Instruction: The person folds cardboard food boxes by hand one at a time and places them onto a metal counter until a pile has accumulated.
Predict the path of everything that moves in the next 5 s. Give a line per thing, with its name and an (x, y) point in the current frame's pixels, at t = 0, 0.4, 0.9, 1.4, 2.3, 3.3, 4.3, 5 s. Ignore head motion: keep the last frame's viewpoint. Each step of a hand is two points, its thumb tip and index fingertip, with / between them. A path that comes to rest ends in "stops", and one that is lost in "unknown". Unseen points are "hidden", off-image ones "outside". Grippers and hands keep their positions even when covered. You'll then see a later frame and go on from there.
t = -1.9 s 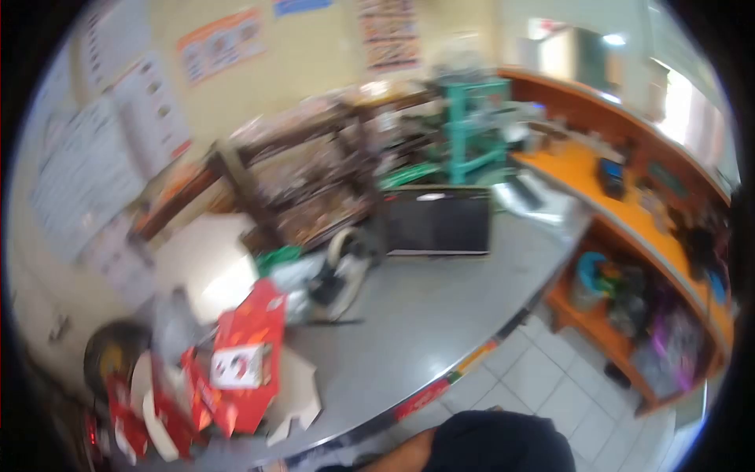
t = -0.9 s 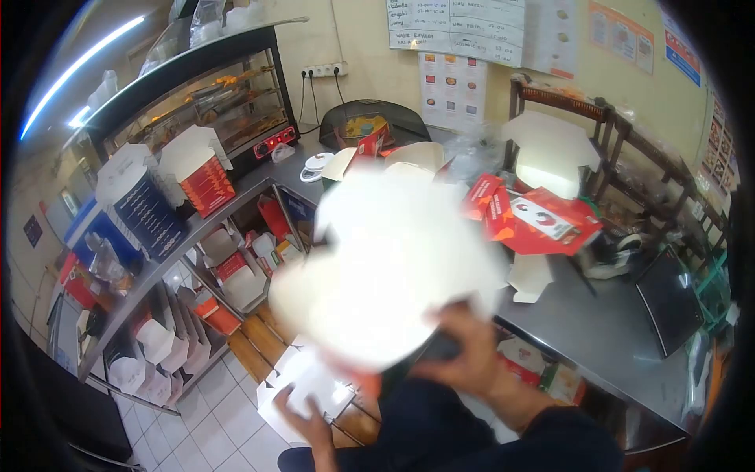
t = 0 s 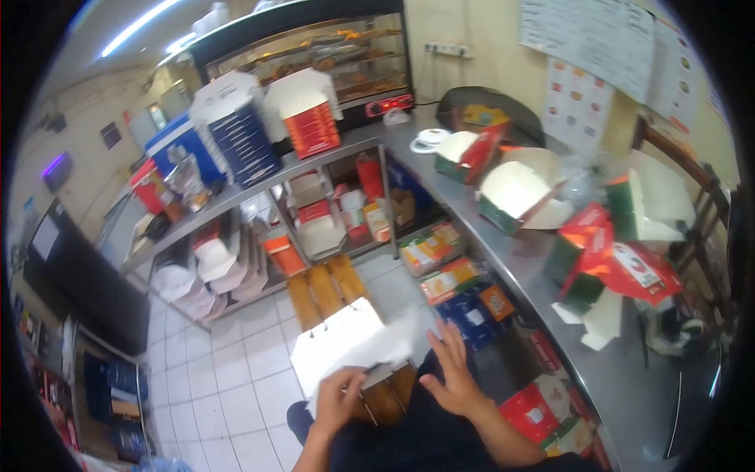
red and green cardboard food box: (377, 350) (391, 404) (391, 400) (384, 408) (362, 363) (316, 372) (350, 392) (590, 129)
left hand: (362, 377)/(362, 374) (376, 416)/(385, 408) (377, 428)/(368, 401) (369, 421)/(365, 407) (376, 413)/(356, 381) (361, 398)/(374, 399) (333, 413)/(329, 425) (381, 390)/(369, 366)
right hand: (420, 376)/(426, 341) (395, 411)/(396, 392) (397, 406)/(390, 392) (395, 412)/(392, 402) (418, 371)/(411, 354) (394, 399)/(389, 372) (366, 409)/(365, 390) (554, 280)/(603, 252)

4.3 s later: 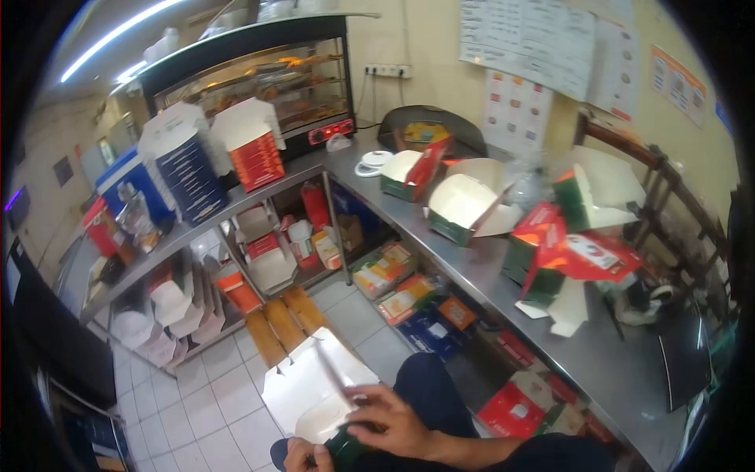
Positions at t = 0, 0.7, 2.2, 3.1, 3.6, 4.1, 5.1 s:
red and green cardboard food box: (333, 419) (525, 133) (506, 157) stops
red and green cardboard food box: hidden (320, 386) (383, 417) (372, 433) (360, 392) (330, 427) (345, 402)
left hand: (321, 442)/(319, 455) (360, 415)/(342, 393) (372, 435)/(357, 411) (367, 450)/(350, 420) (370, 447)/(352, 420) (325, 416)/(332, 407) (347, 453)/(345, 451)
right hand: (354, 432)/(348, 413) (515, 276)/(558, 240) (381, 428)/(377, 413) (369, 441)/(368, 432) (404, 381)/(396, 366) (375, 410)/(366, 404) (396, 390)/(386, 370)

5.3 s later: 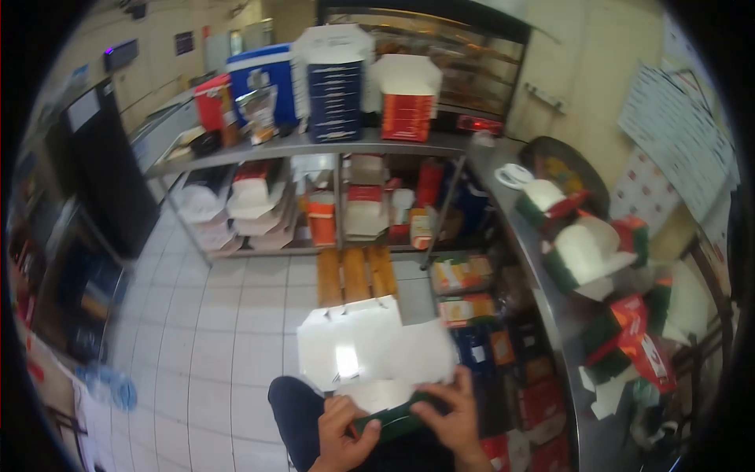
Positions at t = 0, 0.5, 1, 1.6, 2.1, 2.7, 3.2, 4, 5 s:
red and green cardboard food box: (399, 380) (389, 395) (609, 255) (623, 255) stops
red and green cardboard food box: hidden hidden (368, 349) (352, 347) (431, 387) (395, 405) (425, 396) (371, 381) (375, 382)
left hand: (378, 423)/(367, 418) (392, 423)/(368, 422) (385, 364)/(374, 342) (375, 366)/(371, 367) (417, 442)/(424, 423) (406, 420)/(403, 396) (381, 422)/(383, 414) (398, 434)/(406, 395) (367, 378)/(380, 379)
right hand: (415, 409)/(422, 389) (398, 426)/(394, 400) (574, 313)/(631, 288) (466, 399)/(473, 378) (456, 395)/(465, 366) (434, 414)/(433, 401) (448, 406)/(449, 395) (414, 425)/(413, 414) (397, 424)/(385, 420)

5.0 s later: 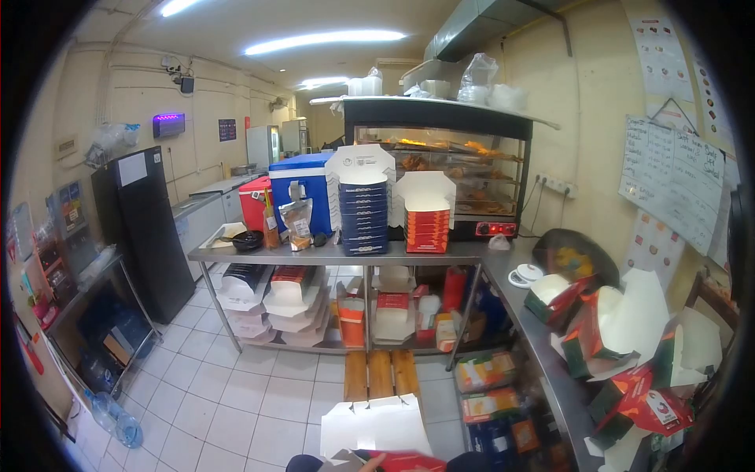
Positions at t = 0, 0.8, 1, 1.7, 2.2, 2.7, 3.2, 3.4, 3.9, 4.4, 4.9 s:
red and green cardboard food box: (389, 461) (373, 462) (384, 437) (396, 465) (620, 310) (620, 321) stops
red and green cardboard food box: hidden hidden hidden hidden (383, 435) (382, 436) outside outside outside outside (410, 458)
left hand: (381, 455)/(394, 457) outside/(393, 471) outside/(389, 470) outside (402, 466)/(398, 444) (386, 458)/(387, 452) outside outside outside/(407, 469) outside outside/(410, 469)
right hand: outside outside/(407, 466) outside/(424, 463) outside/(406, 471) (595, 377)/(646, 347) outside/(483, 462) outside/(459, 460) outside outside/(438, 471) outside (463, 456)/(468, 443)

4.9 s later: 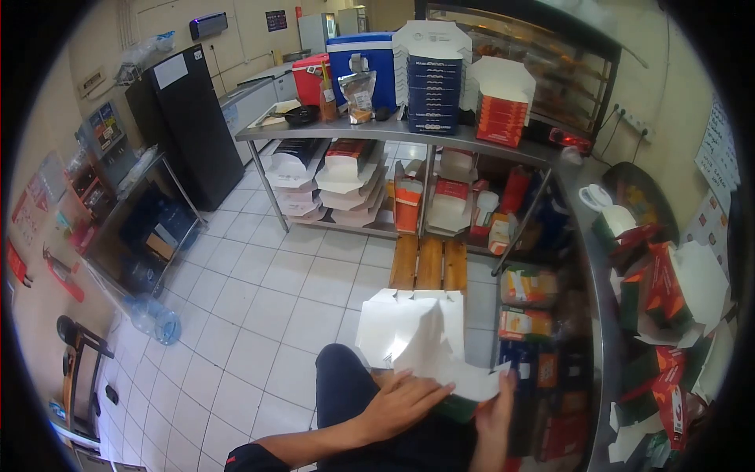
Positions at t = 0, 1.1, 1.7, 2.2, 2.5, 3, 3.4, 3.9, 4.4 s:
red and green cardboard food box: (446, 366) (406, 363) (456, 343) (457, 382) (414, 391) (703, 271) (688, 277) stops
red and green cardboard food box: hidden hidden hidden hidden hidden (419, 335) (420, 333) (463, 412) (464, 411)
left hand: (430, 411)/(449, 382) (425, 366)/(445, 367) (430, 394)/(440, 384) (432, 382)/(426, 384) (427, 382)/(413, 386) (420, 376)/(427, 352) (424, 354)/(424, 352) (428, 432)/(442, 419) (453, 420)/(461, 393)
right hand: (499, 378)/(506, 364) (434, 432)/(451, 403) (487, 404)/(497, 370) (486, 381)/(499, 368) (432, 419)/(456, 378) unknown

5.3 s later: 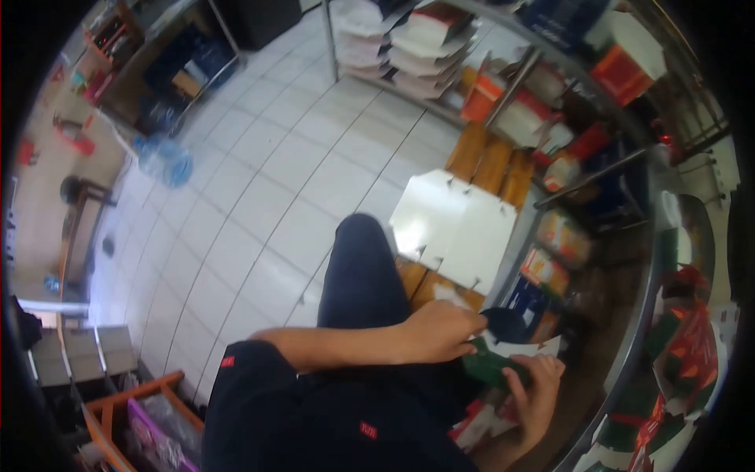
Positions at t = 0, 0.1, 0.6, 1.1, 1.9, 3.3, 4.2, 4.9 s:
red and green cardboard food box: (495, 354) (476, 366) (494, 308) (457, 290) (478, 285) (649, 376) hidden hidden
red and green cardboard food box: hidden hidden hidden hidden hidden hidden (461, 230) (509, 359)
left hand: (472, 349)/(472, 337) (468, 359)/(468, 344) (477, 338)/(504, 325) (485, 279)/(487, 285) (489, 321)/(504, 322) (487, 309)/(467, 308) (452, 273)/(464, 261) (474, 354)/(483, 341)
right hand: (505, 373)/(516, 362) (490, 372)/(500, 362) (548, 338)/(552, 323) (483, 352)/(486, 340) (481, 337)/(510, 324) (493, 346)/(511, 320) (603, 398)/(622, 398) (560, 362)/(570, 354)

